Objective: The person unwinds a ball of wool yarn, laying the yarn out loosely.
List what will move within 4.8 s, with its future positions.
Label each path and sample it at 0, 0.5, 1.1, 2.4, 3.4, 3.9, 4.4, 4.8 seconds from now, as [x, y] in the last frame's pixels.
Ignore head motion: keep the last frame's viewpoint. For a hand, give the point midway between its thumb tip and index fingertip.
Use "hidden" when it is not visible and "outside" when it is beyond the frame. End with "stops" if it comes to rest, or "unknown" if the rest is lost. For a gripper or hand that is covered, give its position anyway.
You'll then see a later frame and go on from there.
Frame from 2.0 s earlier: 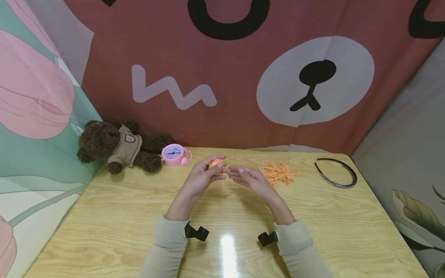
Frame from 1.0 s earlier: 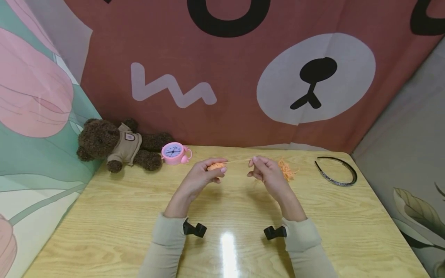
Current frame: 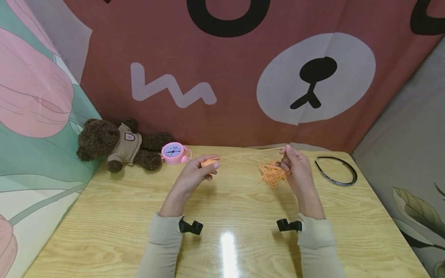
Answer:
orange yarn ball: [209, 163] [207, 160] [205, 160] [199, 160] [210, 163] [207, 165] [203, 165] [198, 164]
left hand: [220, 161] [213, 156] [213, 158] [201, 150] [215, 155] [211, 154] [208, 154] [201, 153]
right hand: [286, 150] [307, 147] [322, 147] [315, 150] [249, 163] [272, 152] [291, 146] [323, 144]

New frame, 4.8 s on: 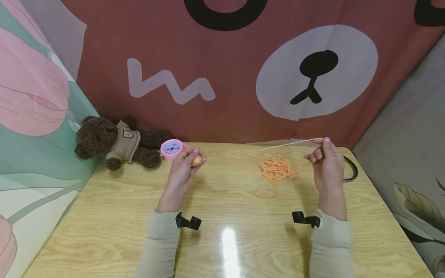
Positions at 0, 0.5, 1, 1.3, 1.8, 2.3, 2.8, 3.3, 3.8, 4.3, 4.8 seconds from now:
orange yarn ball: [197, 161] [192, 163] [180, 158] [183, 162] [197, 163] [209, 157] [205, 153] [204, 156] [213, 157] stops
left hand: [200, 150] [196, 149] [180, 146] [183, 146] [198, 151] [210, 147] [212, 150] [206, 148] [215, 152] [207, 149] [210, 152]
right hand: [323, 140] [338, 142] [346, 143] [337, 144] [304, 142] [239, 161] [225, 179] [245, 162] [261, 152] [272, 148] [290, 143]

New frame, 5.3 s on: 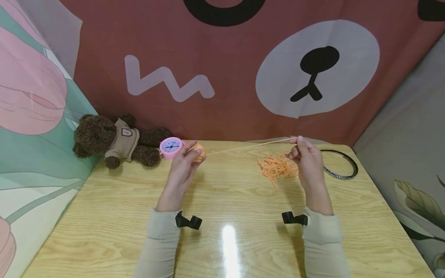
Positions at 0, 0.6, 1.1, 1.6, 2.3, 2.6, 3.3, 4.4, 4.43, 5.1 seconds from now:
orange yarn ball: [199, 152] [191, 159] [194, 157] [191, 154] [191, 155] [186, 153] [193, 153] [198, 156] [198, 156] [203, 162]
left hand: [200, 145] [194, 148] [197, 145] [194, 145] [194, 147] [187, 142] [197, 143] [197, 143] [197, 143] [208, 148]
right hand: [296, 140] [298, 139] [308, 139] [346, 143] [372, 152] [366, 151] [307, 141] [239, 161] [240, 160] [263, 148]

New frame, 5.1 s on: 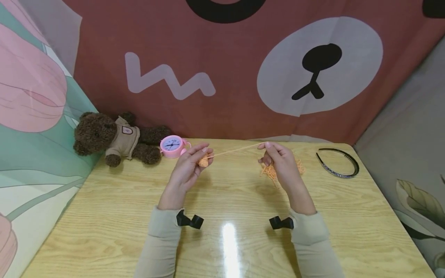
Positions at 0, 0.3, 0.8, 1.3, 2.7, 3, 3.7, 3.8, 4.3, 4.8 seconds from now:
orange yarn ball: [204, 161] [203, 163] [202, 162] [199, 160] [186, 155] [178, 153] [187, 154] [186, 155] [203, 157] [218, 162]
left hand: [209, 147] [209, 148] [208, 149] [208, 150] [192, 144] [180, 141] [190, 142] [190, 142] [207, 146] [224, 151]
right hand: [264, 147] [274, 142] [298, 137] [313, 135] [393, 153] [397, 159] [345, 156] [343, 158] [323, 148] [230, 161]

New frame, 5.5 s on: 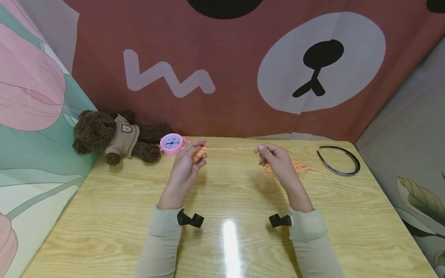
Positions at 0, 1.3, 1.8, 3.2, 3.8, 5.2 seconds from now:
orange yarn ball: [200, 154] [201, 153] [200, 161] [195, 158] [192, 158] [208, 156]
left hand: [205, 143] [205, 145] [206, 145] [202, 144] [199, 144] [215, 143]
right hand: [258, 150] [283, 143] [291, 140] [326, 136] [355, 142] [248, 148]

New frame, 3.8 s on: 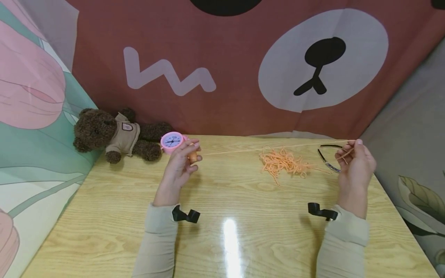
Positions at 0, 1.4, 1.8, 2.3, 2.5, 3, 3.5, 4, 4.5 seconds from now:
orange yarn ball: [193, 156] [209, 155] [210, 155] [205, 151] [207, 151] [207, 150] [203, 150] [199, 151] [193, 156]
left hand: [200, 142] [216, 141] [216, 142] [207, 141] [209, 142] [210, 143] [206, 143] [201, 140] [198, 142]
right hand: [357, 141] [249, 147] [228, 163] [241, 159] [248, 154] [273, 141] [292, 136] [312, 133] [340, 133]

